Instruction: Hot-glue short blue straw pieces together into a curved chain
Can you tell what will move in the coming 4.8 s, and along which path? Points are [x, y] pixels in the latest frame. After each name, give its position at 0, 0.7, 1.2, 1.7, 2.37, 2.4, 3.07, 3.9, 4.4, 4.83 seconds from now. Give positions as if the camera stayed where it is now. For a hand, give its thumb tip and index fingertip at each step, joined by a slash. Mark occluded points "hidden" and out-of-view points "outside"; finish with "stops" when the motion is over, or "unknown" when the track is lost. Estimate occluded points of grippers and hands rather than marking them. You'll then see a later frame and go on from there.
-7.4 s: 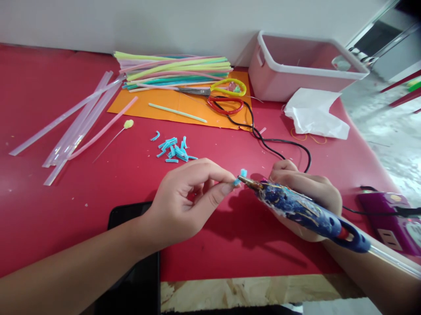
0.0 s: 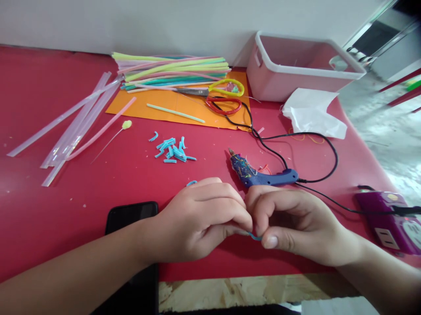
blue hot glue gun: [251, 175] [251, 175] [251, 175] [251, 175] [251, 175] [251, 175] [251, 175] [268, 171] [277, 215] [274, 211]
curved blue straw chain: [255, 237] [256, 242] [256, 232] [251, 206] [254, 214] [254, 214] [245, 190] [222, 158] [227, 168] [229, 167]
left hand: [245, 224]/[253, 236] [238, 217]/[253, 238] [246, 221]/[249, 227] [237, 207]/[238, 215] [243, 216]/[241, 222] [242, 216]/[241, 222] [232, 196]/[230, 202] [223, 168]/[213, 171] [224, 177]/[215, 181] [226, 178]/[219, 181]
right hand: [257, 245]/[258, 240] [256, 248]/[261, 249] [260, 230]/[259, 235] [263, 206]/[262, 194] [259, 214]/[247, 210] [258, 215]/[246, 211] [263, 190]/[255, 160] [274, 184]/[271, 169] [267, 198]/[262, 196] [267, 201]/[260, 192]

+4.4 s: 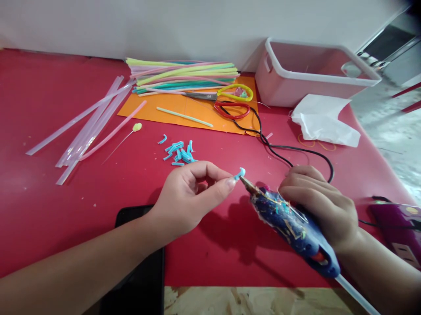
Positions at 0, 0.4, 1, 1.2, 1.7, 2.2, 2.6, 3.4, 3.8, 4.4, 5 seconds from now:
blue hot glue gun: [293, 226] [289, 222] [293, 223] [294, 220] [297, 223] [304, 224] [314, 226] [308, 225] [302, 228] [299, 227] [303, 229]
curved blue straw chain: [240, 174] [242, 174] [241, 174] [241, 174] [244, 175] [243, 179] [243, 177] [245, 184] [243, 178] [246, 180] [245, 183]
left hand: [236, 183]/[227, 187] [238, 185]/[232, 187] [239, 188]/[233, 187] [239, 190]/[233, 189] [242, 185]/[236, 185] [241, 184]/[234, 186] [238, 182]/[232, 184] [237, 183]/[236, 190] stops

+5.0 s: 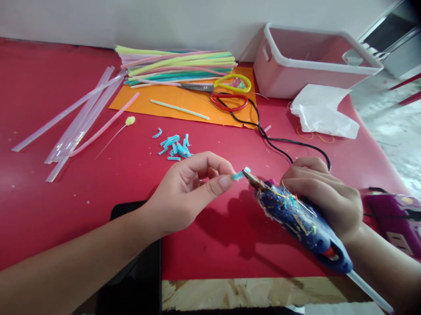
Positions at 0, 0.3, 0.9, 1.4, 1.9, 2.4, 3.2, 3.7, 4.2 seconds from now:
blue hot glue gun: [301, 221] [304, 220] [291, 213] [291, 212] [292, 210] [304, 210] [288, 210] [292, 209] [301, 210]
curved blue straw chain: [241, 175] [239, 174] [235, 167] [235, 169] [235, 170] [233, 163] [233, 163] [236, 166] [234, 163]
left hand: [235, 178]/[231, 184] [235, 177]/[230, 182] [232, 174]/[226, 180] [230, 172]/[227, 177] [231, 171]/[225, 177] [233, 173]/[223, 173] [235, 173]/[226, 172] [231, 170]/[227, 178] [229, 170]/[225, 175]
right hand: [283, 201]/[279, 199] [284, 198]/[280, 196] [280, 198]/[274, 193] [278, 197]/[273, 192] [280, 197]/[275, 192] [280, 194]/[279, 190] [280, 197]/[272, 189] [281, 194]/[276, 190] [285, 195]/[279, 191]

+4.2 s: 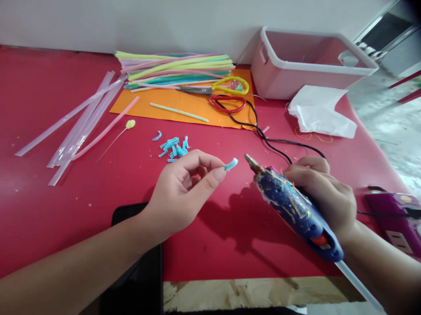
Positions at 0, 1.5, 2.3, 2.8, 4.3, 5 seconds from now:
blue hot glue gun: [297, 209] [258, 188] [251, 185] stops
curved blue straw chain: [232, 164] [237, 171] [264, 223] [265, 247] [267, 255] [246, 186]
left hand: [227, 171]/[223, 177] [230, 174]/[226, 182] [244, 213]/[256, 223] [239, 221]/[257, 244] [253, 239]/[257, 256] [239, 185]/[237, 189]
right hand: [282, 195]/[276, 191] [275, 193]/[260, 179] [255, 233]/[260, 225] [261, 263]/[269, 254] [272, 253]/[268, 257] [278, 181]/[265, 175]

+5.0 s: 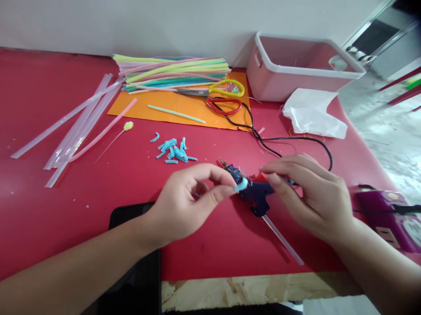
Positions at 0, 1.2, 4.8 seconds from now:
blue hot glue gun: [250, 188] [290, 203] [303, 219]
curved blue straw chain: [241, 186] [219, 157] [225, 168]
left hand: [234, 185]/[232, 189] [224, 161]/[213, 170] [236, 171]/[217, 174]
right hand: [272, 180]/[259, 175] [272, 208]/[268, 191] [274, 212]/[274, 200]

